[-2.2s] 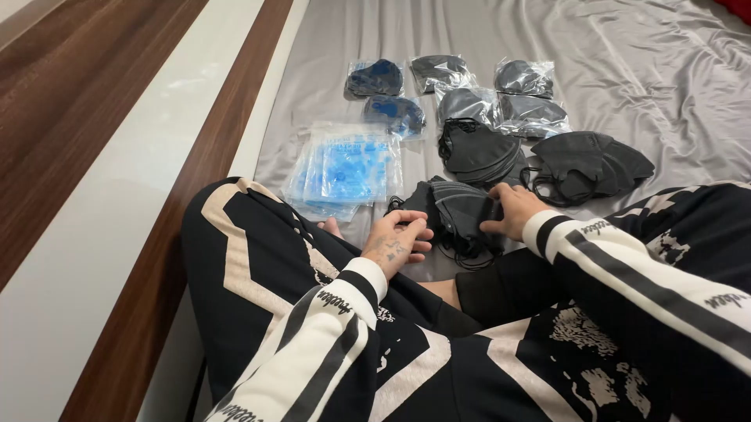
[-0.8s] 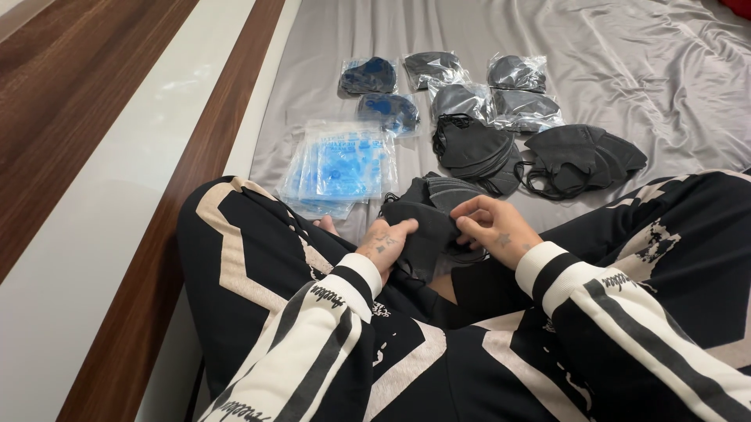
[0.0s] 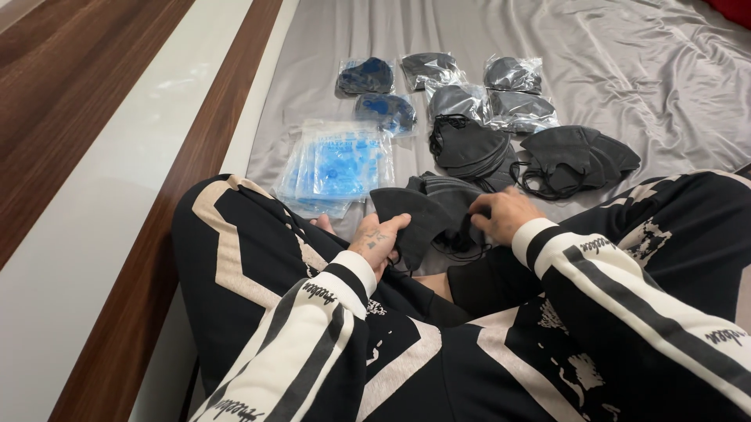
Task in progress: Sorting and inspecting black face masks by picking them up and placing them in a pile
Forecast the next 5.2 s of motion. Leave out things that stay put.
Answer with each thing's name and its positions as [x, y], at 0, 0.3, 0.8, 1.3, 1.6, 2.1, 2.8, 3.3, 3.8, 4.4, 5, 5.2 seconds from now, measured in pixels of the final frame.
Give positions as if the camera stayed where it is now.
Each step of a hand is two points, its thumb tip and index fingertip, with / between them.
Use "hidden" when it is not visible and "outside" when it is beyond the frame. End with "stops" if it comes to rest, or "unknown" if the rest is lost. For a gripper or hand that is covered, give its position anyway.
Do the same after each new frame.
black face mask: [458, 209] [463, 204] [481, 170] [413, 222] [425, 215] [426, 224] [430, 215] [429, 220] [412, 220] [416, 223] [408, 212] [395, 201]
black face mask: hidden hidden hidden hidden hidden hidden hidden hidden [456, 204] [460, 204] [480, 191] [444, 225]
left hand: [412, 214]/[390, 218] [413, 208]/[386, 216] [396, 193]/[370, 210] [408, 197]/[409, 211] [407, 202]/[412, 207] [408, 185]/[390, 211] [376, 164]/[406, 168] [387, 166]/[437, 188] [399, 201]/[383, 217] [407, 201]/[379, 218] [391, 195]/[371, 213] [398, 192]/[374, 214]
right hand: [474, 218]/[470, 212] [488, 204]/[494, 185] [523, 159]/[520, 151] [451, 210]/[447, 202] [461, 206]/[468, 202] [453, 205]/[451, 205] [456, 198]/[448, 206] [450, 199]/[447, 206] [469, 205]/[471, 200] [479, 202]/[486, 190] [518, 172]/[515, 172] [466, 195]/[459, 197]

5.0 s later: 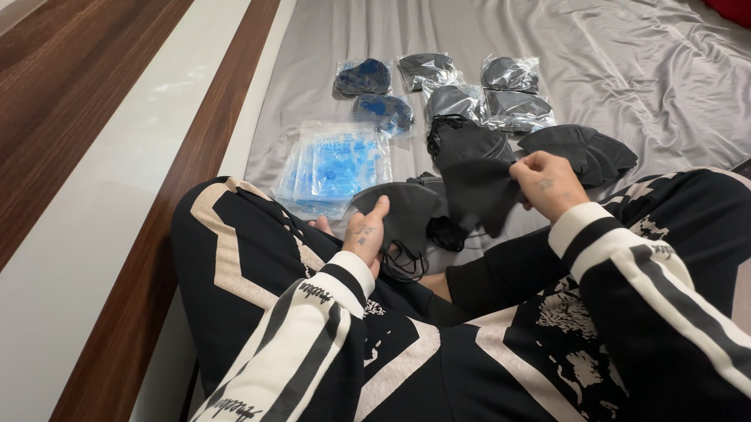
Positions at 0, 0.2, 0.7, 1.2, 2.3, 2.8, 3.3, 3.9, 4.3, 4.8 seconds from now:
black face mask: [406, 212] [393, 201] hidden hidden hidden hidden hidden hidden hidden hidden
black face mask: [479, 191] [442, 225] [421, 223] [426, 227] [432, 221] [434, 225] [410, 217] stops
black face mask: hidden hidden hidden hidden hidden hidden [455, 201] [457, 203] [460, 198] [475, 206]
left hand: [389, 195]/[370, 214] [396, 192]/[373, 214] [398, 183]/[384, 205] [398, 176]/[395, 200] [385, 170]/[414, 172] [433, 200]/[433, 208] [393, 203]/[374, 218] stops
right hand: [516, 172]/[513, 172] [464, 194]/[457, 197] [452, 205]/[460, 202] [456, 211]/[464, 206] [457, 199]/[447, 204] [455, 198]/[449, 200] [468, 209]/[466, 205] [471, 208]/[474, 198] [487, 187]/[484, 179] [493, 185]/[492, 185]

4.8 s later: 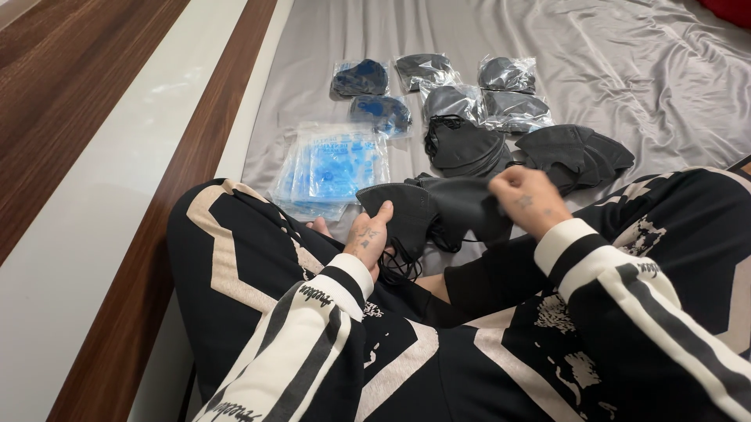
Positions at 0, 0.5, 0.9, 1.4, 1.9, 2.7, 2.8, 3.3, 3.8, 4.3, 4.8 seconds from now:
black face mask: [472, 206] [422, 219] [421, 221] [423, 214] [423, 218] [408, 214] [408, 214] [407, 215] [396, 210] hidden hidden
black face mask: hidden hidden hidden hidden hidden [448, 197] [448, 197] [454, 202] [470, 182] [411, 220] [424, 217]
left hand: [390, 201]/[367, 216] [412, 213]/[401, 209] [393, 179]/[397, 207] [371, 169]/[400, 168] [388, 169]/[418, 178] [386, 201]/[369, 218] [387, 199]/[370, 216] [386, 199]/[369, 217] [380, 194]/[366, 214] [399, 196]/[396, 207] [413, 194]/[409, 204]
right hand: [490, 185]/[488, 185] [456, 197]/[457, 193] [452, 205]/[456, 198] [452, 197]/[446, 209] [444, 192]/[440, 205] [449, 210]/[451, 209] [446, 213]/[449, 213] [469, 197]/[474, 189] [509, 167]/[503, 159] [441, 202]/[437, 196] [450, 199]/[455, 193]

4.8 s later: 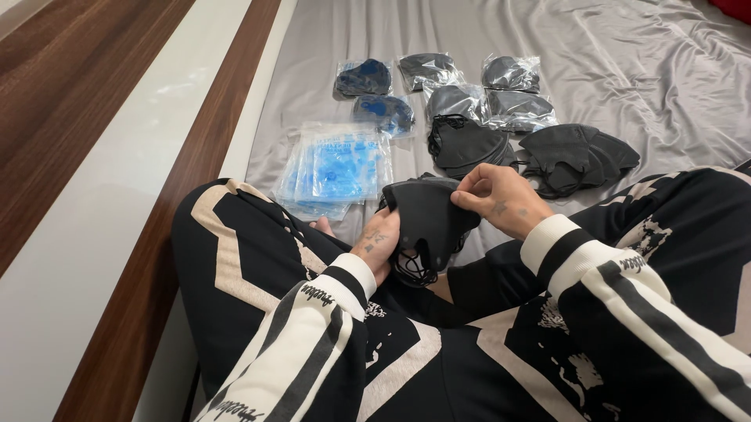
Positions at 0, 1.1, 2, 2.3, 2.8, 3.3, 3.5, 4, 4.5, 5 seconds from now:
black face mask: [427, 218] [426, 218] [409, 213] [409, 211] [410, 212] [408, 212] [407, 212] [404, 209] [400, 194] hidden
black face mask: hidden hidden [450, 194] [450, 194] [457, 206] [455, 204] [457, 204] [471, 180] [442, 235] [423, 214]
left hand: [416, 195]/[412, 205] [380, 170]/[413, 173] [390, 199]/[370, 215] [388, 199]/[370, 216] [388, 197]/[368, 216] [387, 198]/[367, 215] [385, 201]/[367, 217] [384, 192]/[367, 210] [396, 193]/[390, 211] [410, 208]/[405, 208]
right hand: [454, 200]/[459, 194] [450, 195]/[444, 212] [451, 213]/[450, 209] [454, 210]/[457, 207] [469, 201]/[470, 193] [454, 220]/[477, 200] [459, 213]/[476, 196] [501, 160]/[499, 153] [459, 202]/[453, 210] [454, 198]/[464, 193]

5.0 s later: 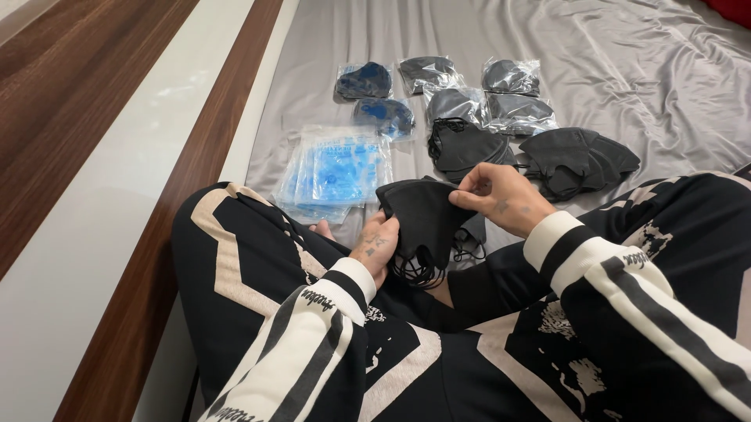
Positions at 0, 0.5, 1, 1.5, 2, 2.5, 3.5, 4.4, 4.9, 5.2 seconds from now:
black face mask: hidden hidden hidden hidden [453, 204] [453, 204] [471, 201] [421, 216] stops
left hand: [410, 211]/[405, 211] [410, 187]/[407, 206] [379, 173]/[409, 173] [419, 194]/[413, 210] [396, 203]/[370, 216] [394, 203]/[368, 217] [394, 204]/[367, 217] [412, 213]/[405, 217] [424, 203]/[407, 207] [388, 164]/[398, 193]
right hand: [453, 200]/[463, 196] [452, 203]/[453, 201] [446, 194]/[443, 211] [448, 192]/[445, 201] [465, 216]/[464, 212] [456, 217]/[457, 216] [489, 198]/[487, 172] [448, 206]/[451, 193] [449, 207]/[457, 198] [451, 203]/[457, 185]

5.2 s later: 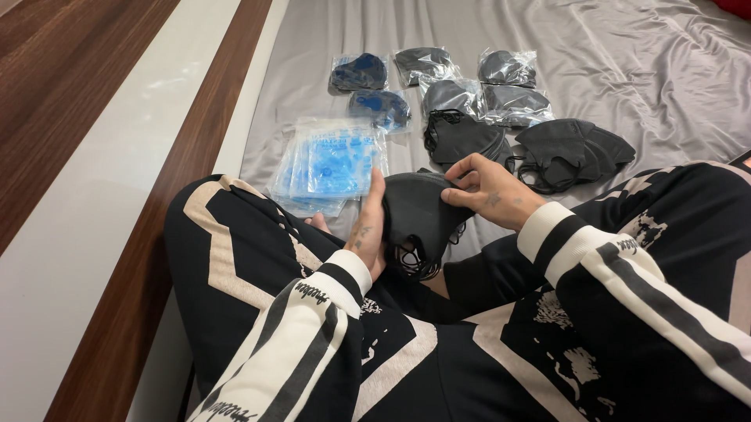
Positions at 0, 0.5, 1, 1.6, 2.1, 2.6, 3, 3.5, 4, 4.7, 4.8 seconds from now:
black face mask: [422, 212] [420, 213] [422, 215] [408, 211] [409, 213] [411, 214] [409, 213] [396, 191] hidden hidden hidden
black face mask: hidden hidden hidden [448, 192] [448, 192] [451, 191] [467, 192] [440, 223] [421, 210] stops
left hand: [383, 157]/[394, 186] [364, 162]/[402, 164] [368, 166]/[408, 170] [391, 192]/[369, 212] [390, 191]/[368, 212] [392, 194]/[370, 215] [388, 193]/[367, 214] [388, 188]/[369, 210] [419, 196]/[404, 206] [405, 173]/[397, 196] [401, 172]/[401, 193]
right hand: [448, 196]/[454, 178] [442, 192]/[440, 205] [440, 190]/[437, 209] [452, 208]/[452, 206] [451, 205]/[449, 205] [459, 202]/[461, 202] [483, 186]/[486, 168] [465, 189]/[450, 196] [449, 196]/[455, 188] [452, 193]/[451, 195] [452, 195]/[447, 209]

